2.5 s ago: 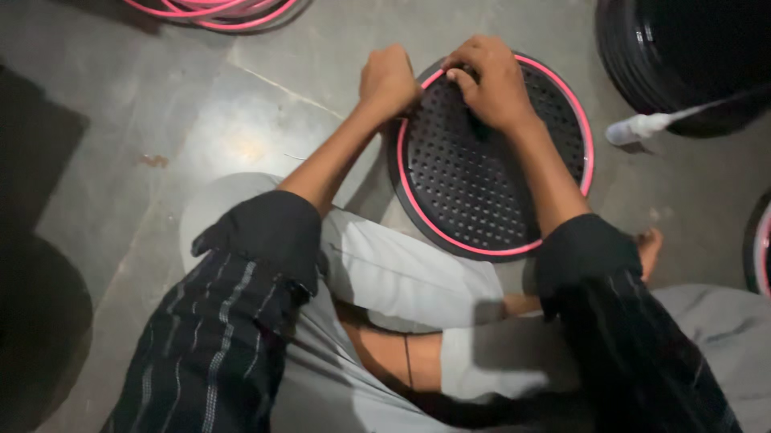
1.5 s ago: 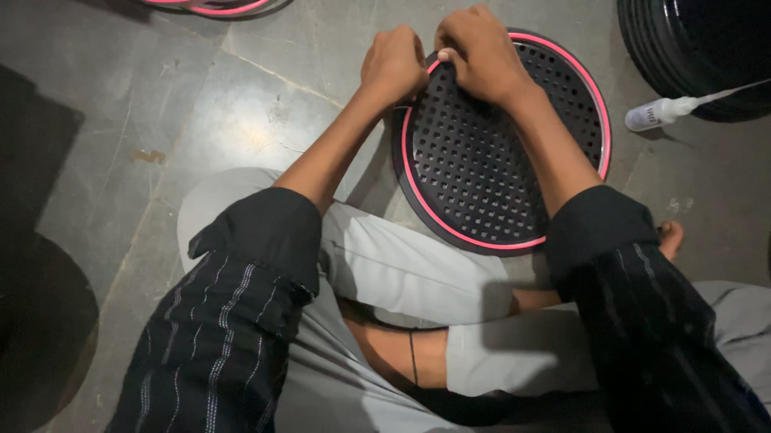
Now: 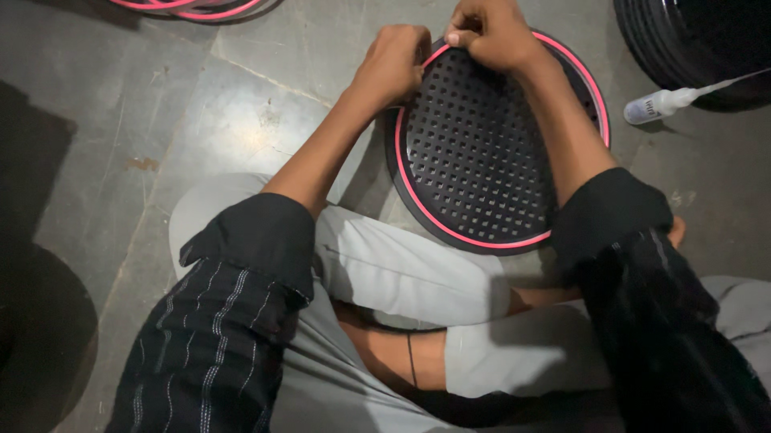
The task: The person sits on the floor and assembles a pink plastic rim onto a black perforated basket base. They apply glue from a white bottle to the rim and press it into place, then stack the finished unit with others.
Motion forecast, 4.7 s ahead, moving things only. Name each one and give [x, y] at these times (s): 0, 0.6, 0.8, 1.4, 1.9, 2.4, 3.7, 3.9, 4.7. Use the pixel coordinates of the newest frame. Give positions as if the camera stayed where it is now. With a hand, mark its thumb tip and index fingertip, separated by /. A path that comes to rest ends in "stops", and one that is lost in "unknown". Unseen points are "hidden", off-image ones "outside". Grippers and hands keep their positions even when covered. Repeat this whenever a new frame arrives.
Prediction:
left hand: [417, 64]/[421, 56] [418, 63]/[434, 46] [417, 64]/[432, 49] [403, 91]/[426, 55] [418, 76]/[438, 42] [411, 89]/[430, 47] [422, 67]/[426, 52] [420, 66]/[431, 52] [418, 69]/[432, 44]
right hand: [453, 39]/[455, 33] [451, 40]/[455, 30] [450, 41]/[455, 35] [507, 86]/[503, 77] [419, 108]/[414, 103] [422, 108]/[418, 100] [447, 43]/[451, 38] stops

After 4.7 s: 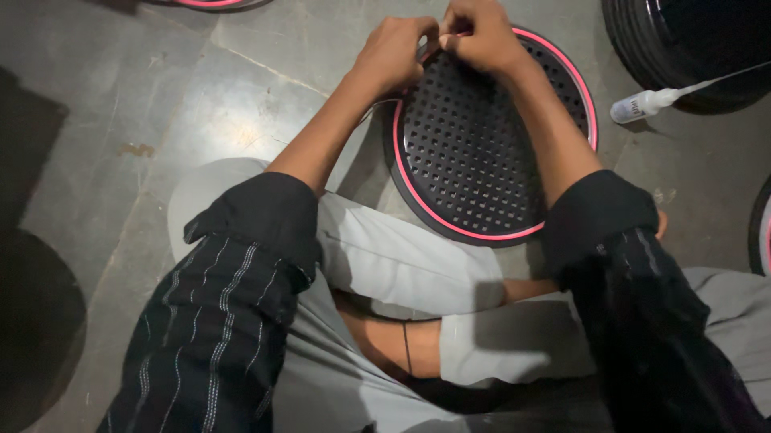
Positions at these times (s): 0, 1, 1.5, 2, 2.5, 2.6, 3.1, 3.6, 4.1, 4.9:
white glue bottle with long nozzle: [641, 106] [641, 106] [641, 106] [641, 106] [641, 106] [641, 106] [641, 106] [641, 106] [635, 102] [542, 98]
left hand: [419, 62]/[434, 37] [418, 70]/[404, 53] [427, 82]/[413, 61] [425, 70]/[419, 50] [433, 61]/[434, 53] [432, 61]/[432, 53] [433, 49]/[429, 49] [426, 62]/[433, 55] [416, 63]/[430, 59] [422, 64]/[433, 55]
right hand: [447, 43]/[450, 34] [534, 75]/[551, 60] [467, 54]/[469, 46] [452, 52]/[453, 47] [464, 44]/[452, 39] [462, 44]/[453, 38] [449, 49]/[455, 39] [456, 54]/[463, 37] [617, 104]/[643, 89] [534, 111]/[537, 87]

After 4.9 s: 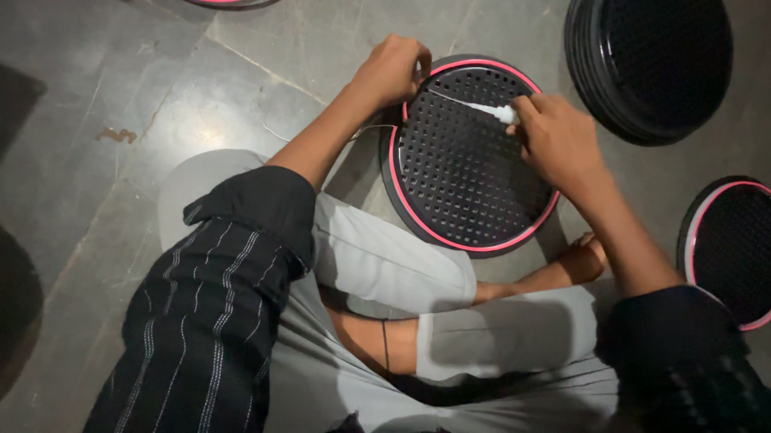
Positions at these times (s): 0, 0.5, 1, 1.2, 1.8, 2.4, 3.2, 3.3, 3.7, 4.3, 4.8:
white glue bottle with long nozzle: [525, 118] [524, 94] [517, 87] [519, 80] [553, 114] [602, 139] [605, 140] stops
left hand: [414, 77]/[425, 70] [410, 82]/[424, 73] [412, 81]/[425, 72] [411, 81]/[422, 73] [415, 78]/[423, 67] [415, 78]/[421, 67] [411, 80]/[422, 68] [411, 80]/[421, 70] [404, 106]/[420, 73] [405, 97]/[424, 72] [402, 100]/[428, 69]
right hand: [514, 129]/[518, 108] [517, 104]/[523, 87] [519, 91]/[521, 81] [521, 82]/[522, 73] [546, 120]/[555, 103] [593, 138]/[617, 129] [411, 109]/[408, 104] [411, 108]/[407, 106] [401, 111]/[410, 109] [471, 129]/[477, 130] [592, 147]/[629, 129]

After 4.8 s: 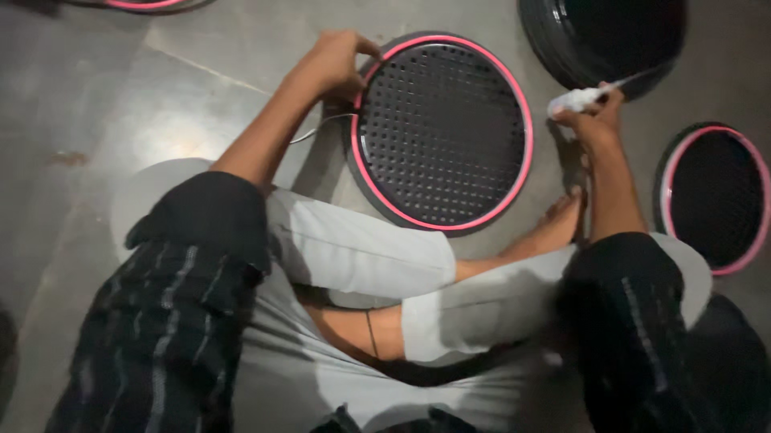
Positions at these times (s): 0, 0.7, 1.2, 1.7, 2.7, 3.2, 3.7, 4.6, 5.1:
white glue bottle with long nozzle: [573, 102] [465, 131] [453, 129] [448, 102] [445, 63] [450, 71] [434, 92] [518, 109] [567, 97]
right hand: [562, 115]/[596, 92] [468, 136]/[477, 109] [459, 139]/[457, 121] [463, 116]/[457, 98] [466, 96]/[455, 55] [476, 96]/[461, 60] [461, 125]/[447, 86] [521, 116]/[525, 99] [568, 102]/[600, 84]

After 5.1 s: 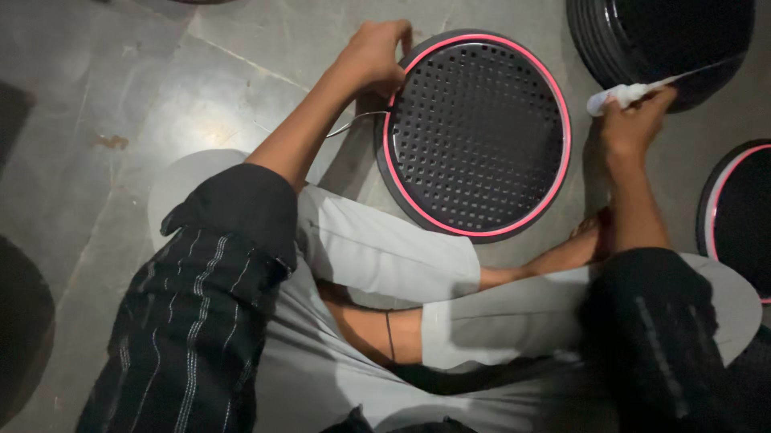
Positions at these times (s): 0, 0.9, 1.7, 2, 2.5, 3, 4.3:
black perforated round base with pink rim: [477, 135] [481, 138] [492, 135] [504, 133] [514, 121] [506, 127] [493, 129]
white glue bottle with long nozzle: [614, 99] [636, 116] stops
left hand: [397, 81]/[401, 54] [392, 96]/[382, 78] [394, 99]/[377, 86] [399, 101]/[390, 97] [403, 79]/[397, 79] [399, 66]/[392, 68] [408, 50]/[390, 52]
right hand: [616, 103]/[653, 85] [582, 146]/[607, 144] [600, 135]/[583, 146] [613, 140]/[601, 134] [626, 126]/[613, 120] [621, 134]/[605, 126] [590, 152]/[572, 146]

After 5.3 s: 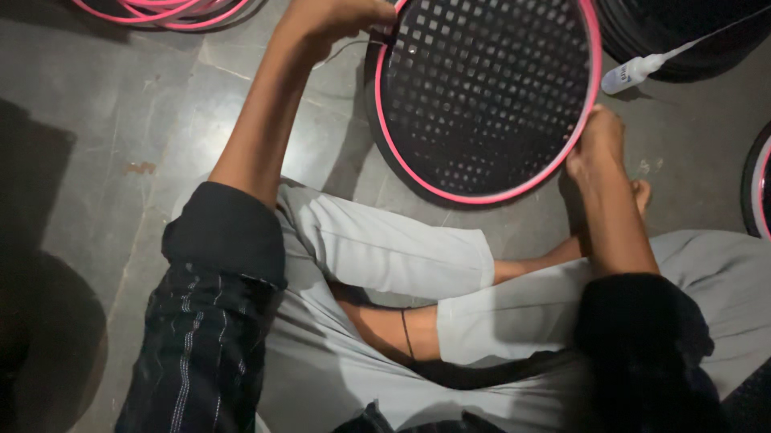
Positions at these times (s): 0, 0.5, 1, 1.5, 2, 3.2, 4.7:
black perforated round base with pink rim: [487, 79] [521, 62] [507, 63] [479, 79] [473, 107] stops
right hand: [590, 109]/[579, 103] [640, 82]/[641, 77] [616, 92]/[616, 83] [588, 102]/[574, 95] [576, 99]/[569, 116] [556, 99]/[578, 106] [387, 49]/[388, 39]

